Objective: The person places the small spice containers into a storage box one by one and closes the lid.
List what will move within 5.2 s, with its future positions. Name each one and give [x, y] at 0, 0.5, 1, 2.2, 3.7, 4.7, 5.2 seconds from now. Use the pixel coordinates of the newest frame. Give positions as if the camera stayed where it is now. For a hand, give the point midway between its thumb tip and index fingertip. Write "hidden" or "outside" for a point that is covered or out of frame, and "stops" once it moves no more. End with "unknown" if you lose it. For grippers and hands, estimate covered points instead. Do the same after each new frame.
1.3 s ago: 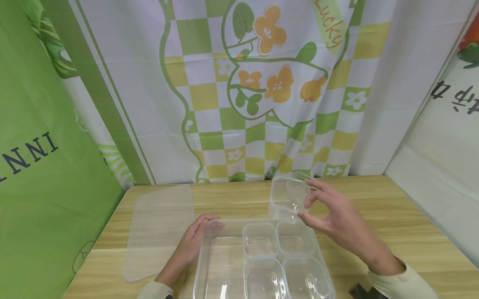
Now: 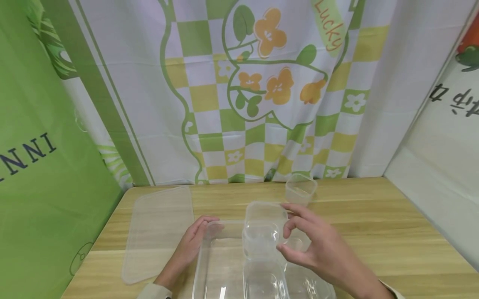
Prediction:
small clear plastic spice container: [265, 226] [255, 235] [241, 246] [223, 267] [225, 277] [223, 282] [224, 282]
right hand: [286, 241] [275, 252] [263, 262] [242, 283] [242, 296] stops

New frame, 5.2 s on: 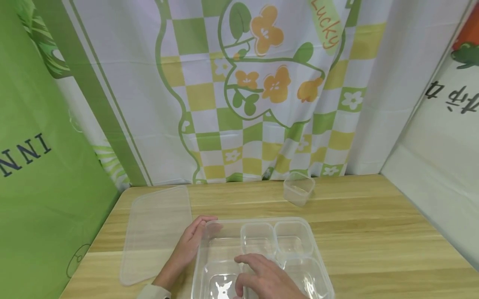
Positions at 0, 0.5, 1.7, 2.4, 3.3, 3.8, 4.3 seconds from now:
right hand: outside outside [264, 261] [288, 229] [308, 196] [309, 189] [309, 190]

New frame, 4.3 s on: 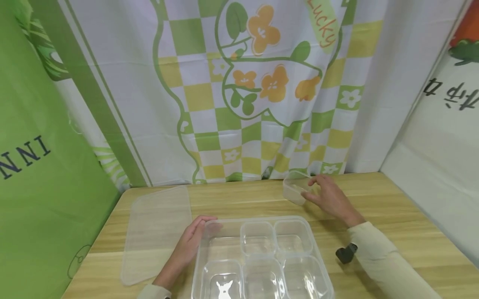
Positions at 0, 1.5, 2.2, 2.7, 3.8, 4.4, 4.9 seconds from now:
small clear plastic spice container: [297, 188] [298, 187] [298, 188] [295, 187] [284, 183] [275, 184] [268, 188]
right hand: [309, 189] [307, 192] [306, 192] [305, 192] [296, 192] [288, 194] [282, 198]

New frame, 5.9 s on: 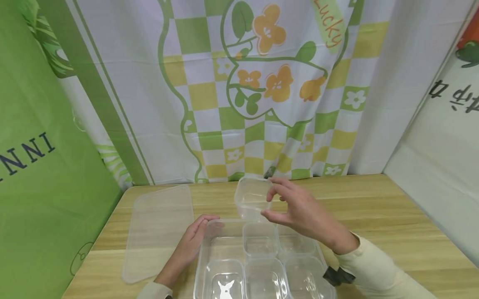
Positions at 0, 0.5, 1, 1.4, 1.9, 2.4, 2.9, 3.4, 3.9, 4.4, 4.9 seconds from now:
small clear plastic spice container: [254, 198] [244, 207] [233, 220] [227, 226] [225, 232] [223, 237] [225, 239] stops
right hand: [270, 208] [263, 217] [253, 229] [246, 235] [243, 240] [240, 244] [240, 248] [241, 249] [241, 250] [242, 252] [239, 247]

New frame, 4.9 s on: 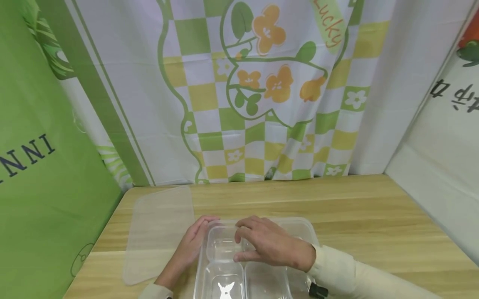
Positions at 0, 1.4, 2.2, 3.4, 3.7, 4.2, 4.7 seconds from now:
left hand: [217, 219] [217, 219] [217, 219] [209, 216] [194, 215] [171, 215] [148, 214]
right hand: [240, 248] [241, 234] [268, 222] [293, 219] [295, 218] stops

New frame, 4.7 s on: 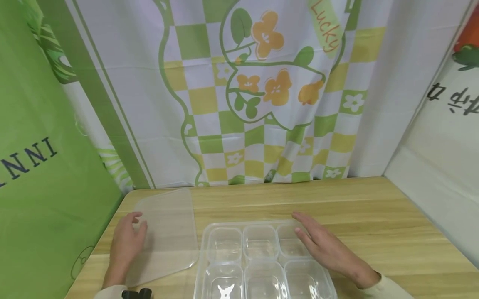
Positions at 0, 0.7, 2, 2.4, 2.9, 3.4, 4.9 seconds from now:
translucent storage box lid: [162, 235] [162, 235] [165, 234] [165, 233] [165, 229] [160, 219] [190, 217]
left hand: [149, 216] [138, 223] [138, 223] [137, 219] [134, 214] [129, 205] [158, 202]
right hand: [297, 219] [298, 219] [301, 215] [301, 215] [301, 215] [301, 215] [303, 209]

